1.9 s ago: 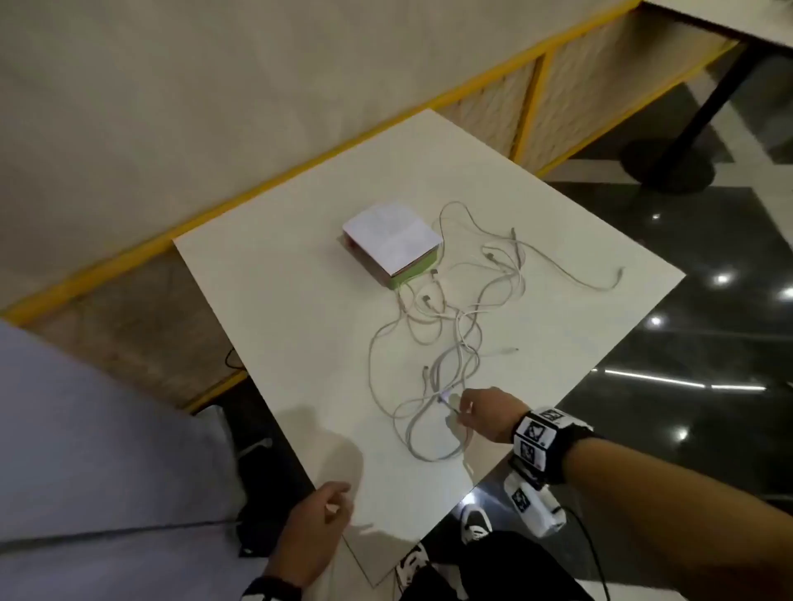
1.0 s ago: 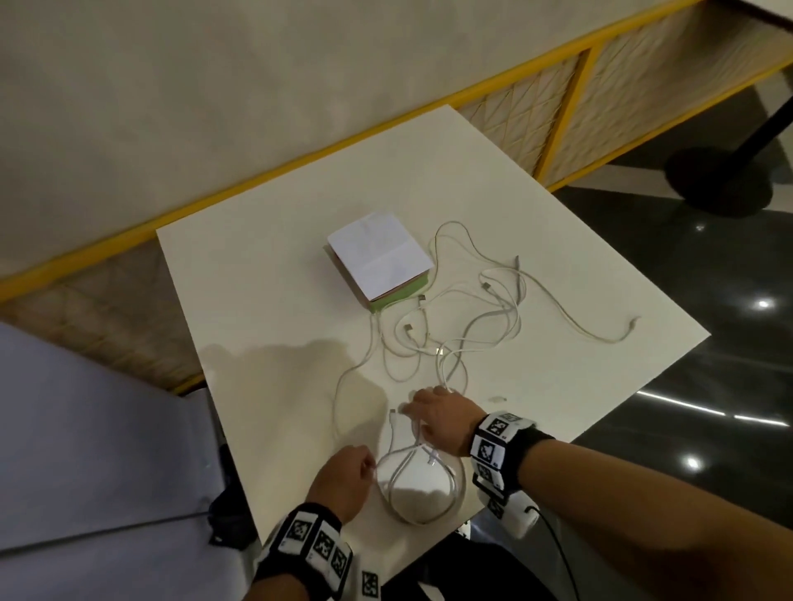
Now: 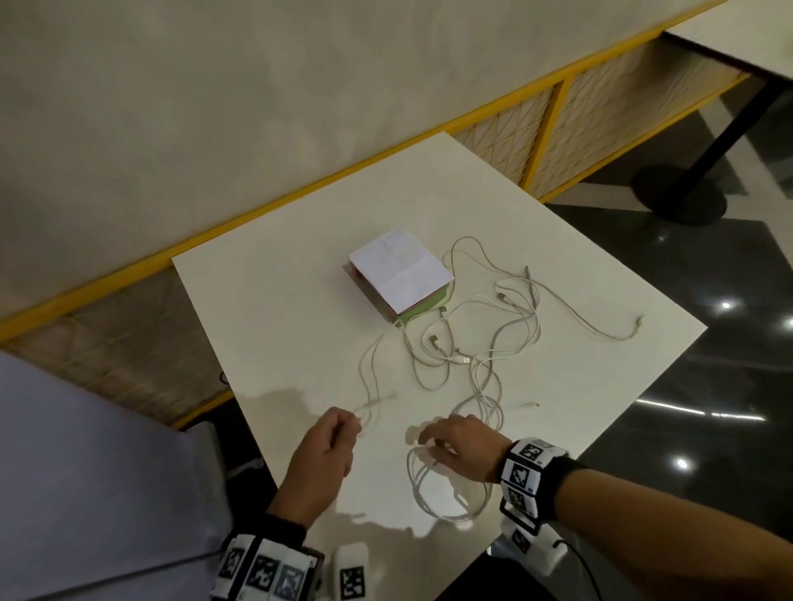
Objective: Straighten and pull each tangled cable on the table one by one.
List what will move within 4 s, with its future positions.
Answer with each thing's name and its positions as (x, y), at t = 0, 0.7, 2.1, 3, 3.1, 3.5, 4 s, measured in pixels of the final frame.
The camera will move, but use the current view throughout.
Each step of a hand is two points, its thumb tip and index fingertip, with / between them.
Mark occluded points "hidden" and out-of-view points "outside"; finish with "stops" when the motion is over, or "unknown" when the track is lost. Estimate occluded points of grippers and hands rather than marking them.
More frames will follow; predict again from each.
bunch of white charging cables: (466, 362) (455, 354) (467, 369) (496, 366) (499, 364) (489, 375) (469, 386)
left hand: (356, 420)/(358, 437) (254, 384)/(260, 393) (257, 369)/(264, 377) (284, 433)/(281, 457) (287, 463)/(273, 476) (302, 444)/(310, 437) (300, 402)/(314, 394)
right hand: (428, 450)/(418, 438) (435, 374)/(444, 385) (485, 276)/(487, 293) (587, 334)/(588, 321) (561, 359)/(559, 349) (532, 409)/(530, 408) (486, 362)/(480, 364)

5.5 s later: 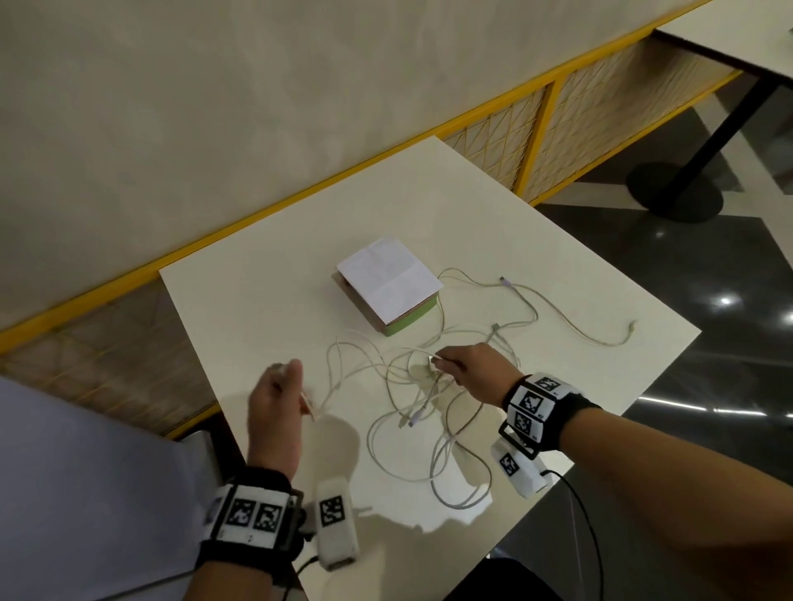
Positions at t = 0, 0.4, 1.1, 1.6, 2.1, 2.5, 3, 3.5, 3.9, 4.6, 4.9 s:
bunch of white charging cables: (424, 387) (439, 351) (436, 368) (441, 377) (455, 374) (450, 375) (445, 382) (453, 381) (461, 378) (462, 371) (457, 372)
left hand: (296, 360)/(302, 384) (393, 365)/(386, 398) (263, 342)/(287, 351) (240, 367)/(262, 379) (203, 375)/(217, 397) (226, 372)/(247, 383) (237, 383)/(262, 393) (226, 389)/(247, 398) (251, 380)/(277, 396) (245, 437)/(240, 468) (254, 421)/(265, 445)
right hand: (437, 360)/(440, 372) (398, 383)/(399, 381) (468, 357)/(471, 362) (483, 369)/(493, 366) (499, 334)/(507, 352) (512, 352)/(514, 360) (500, 320)/(501, 323) (518, 322)/(509, 319) (547, 302)/(537, 306) (507, 364)/(498, 349) (518, 360)/(523, 359)

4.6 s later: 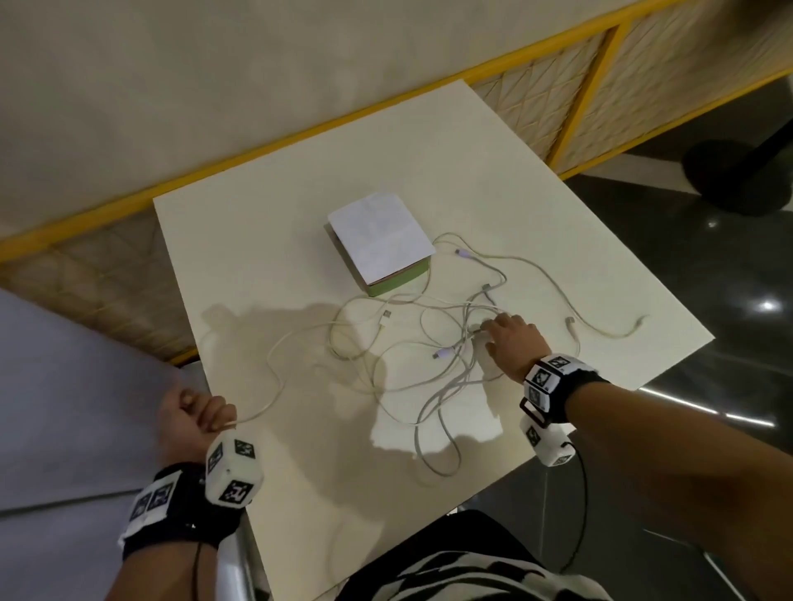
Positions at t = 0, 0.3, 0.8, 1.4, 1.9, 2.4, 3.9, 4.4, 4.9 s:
bunch of white charging cables: (434, 344) (431, 345) (428, 348) (415, 352) (368, 365) (385, 335) (365, 331) (373, 315) (389, 313)
left hand: (191, 381)/(186, 409) (214, 365)/(215, 390) (240, 346)/(236, 370) (275, 315)/(305, 331) (195, 318)/(211, 341) (268, 305)/(268, 333) (195, 320)/(212, 330) (209, 321)/(224, 331) (199, 337)/(218, 344)
right hand: (489, 344)/(483, 326) (502, 341)/(509, 340) (525, 343)/(521, 354) (325, 336)/(325, 332) (398, 377)/(412, 377) (422, 332)/(437, 352) (389, 333)/(392, 340) (472, 280)/(490, 293) (468, 249)/(484, 260)

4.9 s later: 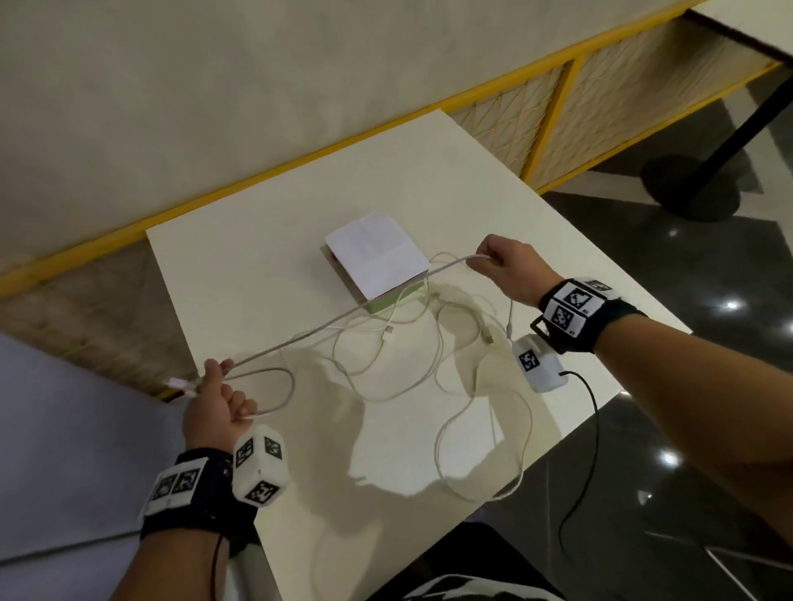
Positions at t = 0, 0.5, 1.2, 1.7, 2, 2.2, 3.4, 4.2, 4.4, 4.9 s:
bunch of white charging cables: (396, 325) (440, 350) (442, 362) (428, 360) (430, 355) (435, 352) (373, 347) (342, 362) (345, 357) (339, 359)
left hand: (209, 360)/(229, 366) (240, 378)/(258, 384) (238, 340)/(247, 354) (207, 333)/(220, 349) (192, 367)/(207, 379) (198, 368)/(203, 384) (294, 306)/(309, 308) (178, 364)/(203, 374) (220, 344)/(225, 368) (308, 327)/(323, 339)
right hand: (467, 261)/(482, 269) (536, 339)/(554, 345) (540, 383)/(549, 386) (523, 337)/(530, 341) (595, 308)/(602, 308) (626, 329)/(626, 335) (378, 283)/(376, 290) (381, 362)/(404, 368) (377, 340)/(385, 354) (335, 357)/(344, 358)

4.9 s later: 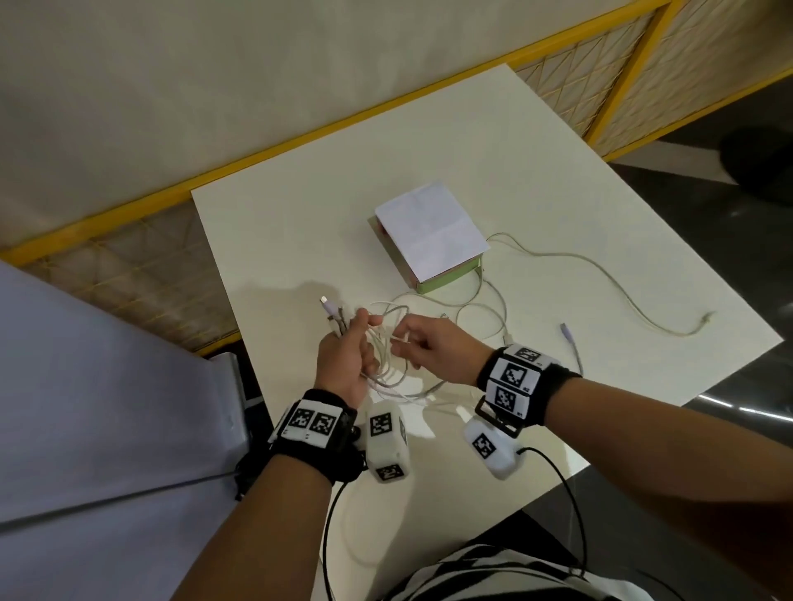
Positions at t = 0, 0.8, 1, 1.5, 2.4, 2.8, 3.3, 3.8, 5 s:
bunch of white charging cables: (394, 347) (419, 331) (417, 329) (410, 324) (415, 328) (410, 331) (436, 344) (435, 349) (388, 340)
left hand: (362, 310)/(378, 325) (256, 306)/(278, 313) (361, 311)/(325, 313) (388, 298)/(397, 311) (306, 310)/(328, 316) (298, 313)/(319, 316) (281, 328)/(289, 331) (211, 349)/(227, 349) (313, 307)/(338, 313)
right hand: (391, 345)/(399, 347) (508, 320)/(513, 332) (471, 308)/(483, 317) (410, 337)/(412, 333) (463, 351)/(460, 322) (453, 336)/(452, 333) (544, 361)/(542, 363) (570, 362)/(557, 358) (388, 297)/(394, 306)

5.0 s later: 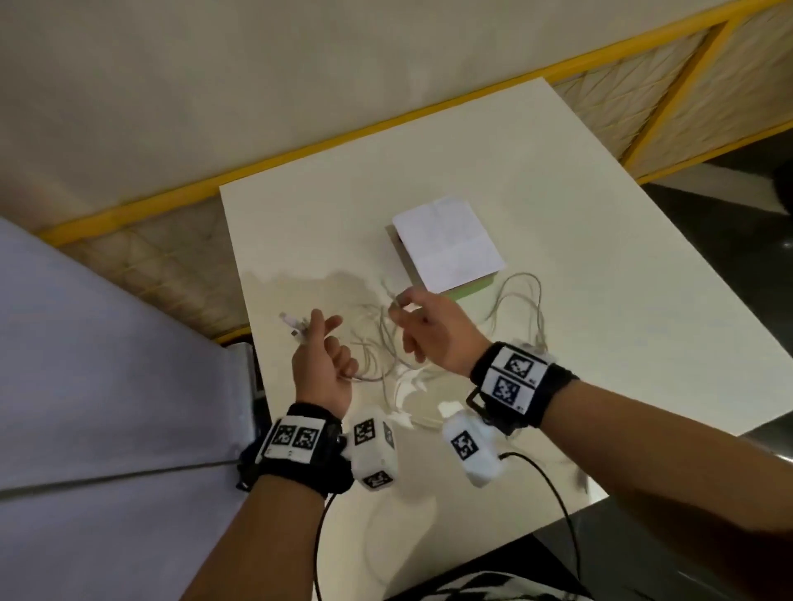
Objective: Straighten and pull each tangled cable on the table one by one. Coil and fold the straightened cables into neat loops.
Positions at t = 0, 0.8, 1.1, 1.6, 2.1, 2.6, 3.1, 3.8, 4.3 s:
bunch of white charging cables: (387, 353) (388, 358) (375, 343) (377, 346) (382, 350) (396, 332) (378, 359) (412, 356) (418, 349)
left hand: (316, 312)/(341, 321) (283, 348)/(297, 357) (292, 354)/(308, 361) (272, 332)/(299, 341) (244, 317)/(260, 338) (243, 304)/(262, 329) (178, 315)/(191, 336) (177, 341)/(182, 356) (155, 373)/(157, 388)
right hand: (390, 310)/(395, 320) (275, 349)/(263, 316) (257, 341)/(244, 321) (266, 374)/(275, 323) (312, 401)/(330, 394) (342, 359)/(354, 356) (466, 382)/(435, 321) (603, 323)/(609, 322) (610, 302)/(625, 304)

